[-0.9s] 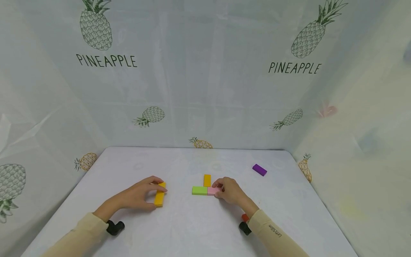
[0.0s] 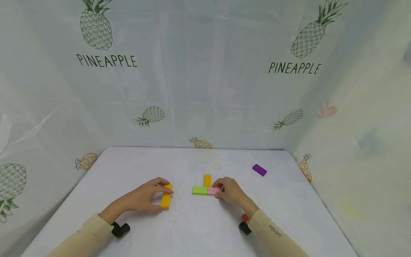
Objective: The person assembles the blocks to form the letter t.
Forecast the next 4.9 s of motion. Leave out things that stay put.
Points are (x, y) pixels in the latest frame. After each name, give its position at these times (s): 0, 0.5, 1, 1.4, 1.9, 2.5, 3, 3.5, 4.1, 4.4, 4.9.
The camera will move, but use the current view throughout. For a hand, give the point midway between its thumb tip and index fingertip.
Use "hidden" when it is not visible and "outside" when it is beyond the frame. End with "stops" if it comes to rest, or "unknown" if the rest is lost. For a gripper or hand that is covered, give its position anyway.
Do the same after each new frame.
long yellow block: (166, 196) (171, 197) (178, 199) (180, 200) (186, 202) (192, 204) (198, 205) (202, 206) (207, 209) stops
left hand: (166, 204) (171, 205) (178, 208) (181, 210) (187, 211) (194, 214) (200, 214) (204, 215) (209, 218) stops

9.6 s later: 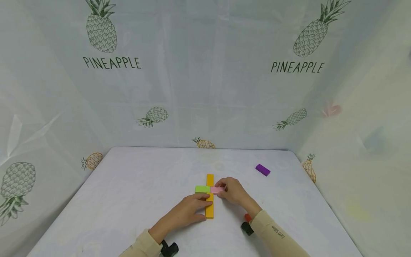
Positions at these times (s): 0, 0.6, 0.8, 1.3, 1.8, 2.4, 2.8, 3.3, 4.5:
right hand: (217, 194) (217, 194) (217, 194) (217, 194) (217, 194) (217, 193) (224, 194) (235, 204) (251, 223)

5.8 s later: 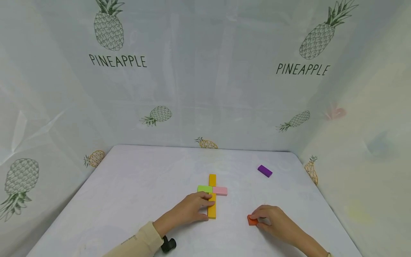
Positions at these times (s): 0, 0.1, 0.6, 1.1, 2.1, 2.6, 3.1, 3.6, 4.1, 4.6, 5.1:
red-orange square block: (252, 220) (253, 220) (252, 220) (246, 221) (227, 223) (222, 225) (220, 225) (219, 225) stops
right hand: (256, 226) (257, 226) (256, 226) (248, 227) (227, 230) (222, 231) (220, 231) (219, 232) stops

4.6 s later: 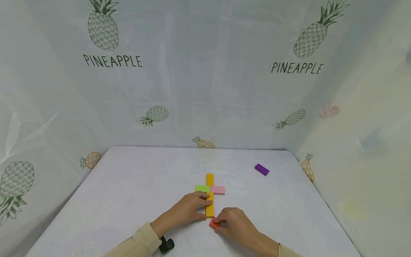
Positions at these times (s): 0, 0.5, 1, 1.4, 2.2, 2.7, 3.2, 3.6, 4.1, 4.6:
red-orange square block: (215, 223) (215, 223) (211, 216) (215, 223) stops
left hand: (210, 213) (210, 213) (206, 205) (210, 212) (212, 219) (211, 217) (212, 216) stops
right hand: (215, 230) (213, 230) (209, 221) (215, 229) (230, 218) (248, 191) (257, 175) (261, 172) (264, 171) (265, 172)

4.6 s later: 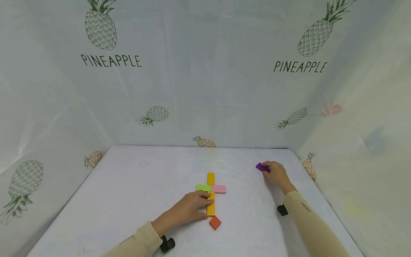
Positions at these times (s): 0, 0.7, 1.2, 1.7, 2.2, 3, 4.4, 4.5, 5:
purple rectangular block: (263, 168) (264, 169) (263, 169) (262, 173) (259, 178) (253, 193) (242, 218) (241, 219) (236, 225)
right hand: (266, 171) (266, 171) (266, 172) (266, 176) (262, 182) (256, 198) (245, 224) (244, 224) (238, 231)

